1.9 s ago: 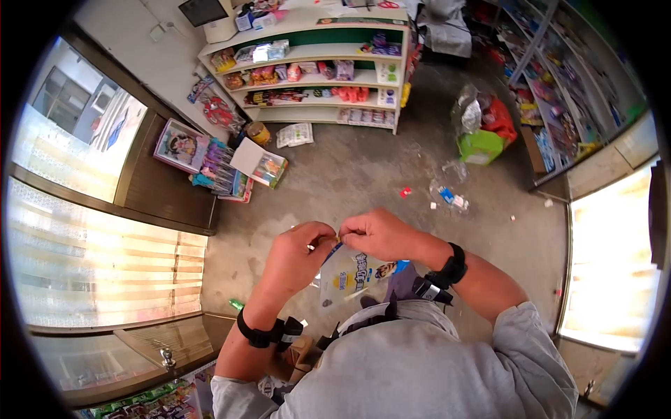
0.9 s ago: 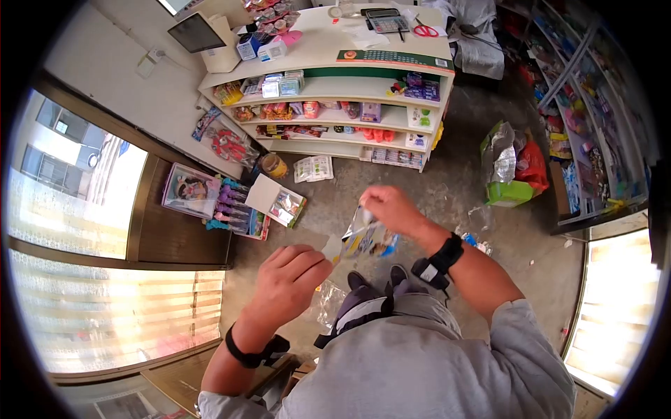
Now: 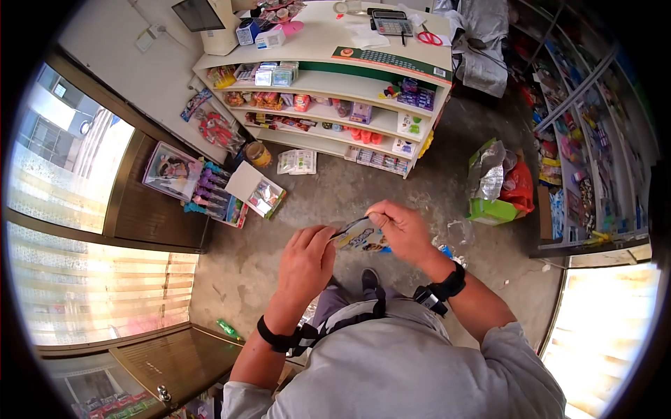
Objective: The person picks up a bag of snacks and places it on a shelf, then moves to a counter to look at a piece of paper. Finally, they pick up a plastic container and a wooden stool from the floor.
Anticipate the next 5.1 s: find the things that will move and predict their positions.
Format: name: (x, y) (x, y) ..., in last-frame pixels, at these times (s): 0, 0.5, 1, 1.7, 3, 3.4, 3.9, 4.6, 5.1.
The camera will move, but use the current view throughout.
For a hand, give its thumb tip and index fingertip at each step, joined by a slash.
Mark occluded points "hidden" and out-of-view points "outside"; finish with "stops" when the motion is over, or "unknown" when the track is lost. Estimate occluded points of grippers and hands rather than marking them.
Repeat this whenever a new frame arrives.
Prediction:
blue and white snack pouch: (360, 237) (364, 255) (353, 244) (356, 246) (317, 80) (332, 81) (361, 102) (345, 205) (351, 303)
left hand: (333, 243)/(333, 231) (342, 260)/(342, 255) (341, 269)/(349, 264) (316, 251)/(317, 234) (299, 70)/(311, 76) (301, 80)/(307, 84) (297, 145)/(303, 148) (323, 211)/(322, 193) (336, 322)/(327, 308)
right hand: (373, 217)/(371, 215) (371, 237)/(369, 235) (380, 226)/(369, 244) (379, 212)/(357, 222) (333, 68)/(337, 76) (345, 66)/(353, 77) (376, 91)/(366, 98) (339, 195)/(337, 213) (339, 292)/(342, 300)

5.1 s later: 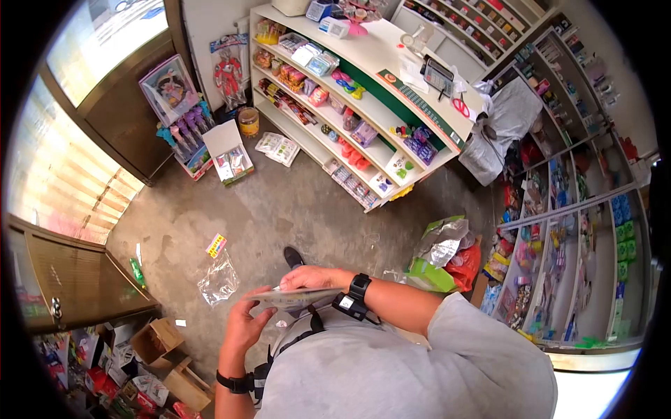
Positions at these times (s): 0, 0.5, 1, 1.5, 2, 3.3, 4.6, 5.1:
blue and white snack pouch: (294, 297) (251, 272) (239, 217) stops
pink bow-shaped candy toy: (340, 75) (340, 75) (340, 75) (340, 75) (336, 73) (357, 89) (385, 107) (386, 107)
blue bow-shaped candy toy: (345, 85) (345, 85) (345, 85) (345, 85) (338, 80) hidden (385, 116) (371, 108)
green bow-shaped candy toy: (353, 86) (353, 86) (353, 86) (353, 86) hidden hidden (380, 80) (375, 72)
yellow bow-shaped candy toy: (355, 93) (355, 93) (355, 93) (355, 93) hidden hidden (396, 114) hidden
left hand: (273, 311)/(268, 293) (235, 324)/(234, 320) (239, 348)/(239, 349) (235, 257)/(237, 261) (248, 231)/(249, 236) (240, 201)/(241, 207) (234, 219)/(235, 225) (236, 208)/(237, 214)
right hand: (284, 283)/(283, 292) (282, 285)/(281, 292) (361, 245)/(364, 249) (348, 95)/(350, 90) (334, 75)/(336, 67) (356, 89)/(359, 83) (387, 120)/(389, 119) (387, 107)/(392, 106)

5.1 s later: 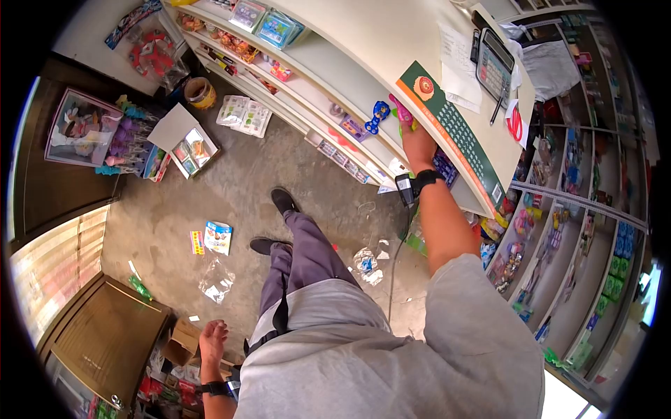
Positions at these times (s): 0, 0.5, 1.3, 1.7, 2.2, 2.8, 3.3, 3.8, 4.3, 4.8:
pink bow-shaped candy toy: (401, 110) (397, 115) (398, 112) (364, 101) stops
green bow-shaped candy toy: (404, 129) (404, 126) (404, 126) (404, 126) (400, 110) (393, 120) stops
yellow bow-shaped candy toy: hidden hidden hidden hidden hidden (405, 114) (397, 113) (389, 112) stops
left hand: (221, 324)/(224, 323) (226, 324)/(229, 323) (230, 319)/(232, 318) (228, 317)/(231, 316) (230, 319)/(232, 318) (227, 317)/(230, 316) (228, 318)/(231, 318) (231, 316)/(233, 316) stops
right hand: (405, 120)/(413, 116) (408, 106)/(413, 105) (413, 110)/(414, 107) (381, 113)/(386, 112) (403, 114)/(407, 102) (404, 126)/(412, 122) (411, 125)/(419, 115) (421, 125)/(426, 120) (398, 110)/(400, 105) (404, 115)/(410, 106)

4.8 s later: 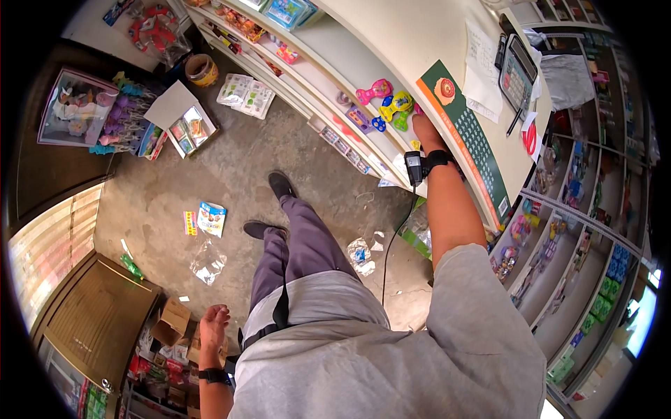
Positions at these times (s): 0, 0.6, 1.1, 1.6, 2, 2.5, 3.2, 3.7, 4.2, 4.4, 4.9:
pink bow-shaped candy toy: (374, 92) (374, 92) (389, 88) (394, 120) (456, 145) hidden hidden hidden hidden hidden hidden
yellow bow-shaped candy toy: (396, 106) (396, 106) (404, 103) (437, 130) (475, 168) hidden hidden hidden hidden hidden hidden
second pink bow-shaped candy toy: (417, 109) (420, 119) (420, 140) (420, 140) (420, 140) hidden hidden hidden hidden hidden hidden
short handwritten paper sheet: (483, 89) (483, 89) (483, 89) (483, 89) (483, 89) (483, 89) (471, 65) outside stops
left hand: (224, 309)/(226, 308) (221, 305)/(223, 304) (219, 307)/(221, 305) (221, 311)/(224, 312) (213, 275)/(216, 271) (332, 164)/(326, 159) (475, 42)/(462, 34) outside outside outside (417, 2)/outside
right hand: (417, 114)/(424, 104) (420, 130)/(426, 123) (356, 106)/(365, 90) (388, 130)/(400, 115) (423, 215)/(436, 191) (503, 123)/(519, 110) (506, 126)/(521, 109) (497, 120)/(512, 102) stops

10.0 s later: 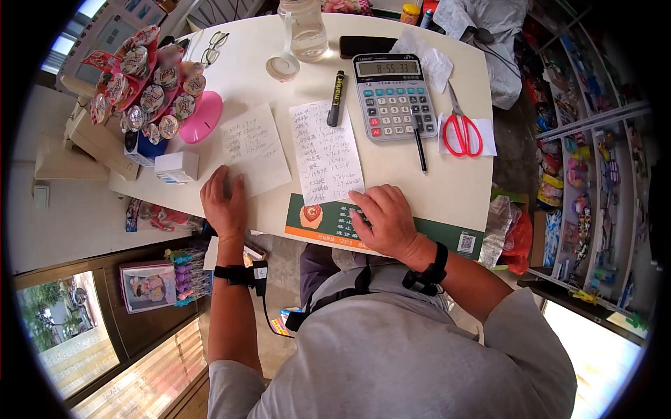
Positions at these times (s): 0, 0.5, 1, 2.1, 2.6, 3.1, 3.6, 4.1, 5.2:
left hand: (239, 179)/(226, 169) (234, 180)/(225, 170) (233, 180)/(228, 174) (343, 409)/(344, 412) (311, 406)/(313, 404) (317, 407)/(320, 406) (319, 406)/(321, 405) (322, 408)/(324, 407) (328, 398)/(329, 397)
right hand: (359, 212)/(357, 195) (359, 213)/(358, 198) (360, 214)/(361, 200) (396, 308)/(394, 295) (353, 270)/(353, 252) (351, 260)/(349, 242) (338, 264)/(333, 247) (319, 233)/(316, 224) (377, 328)/(382, 323)

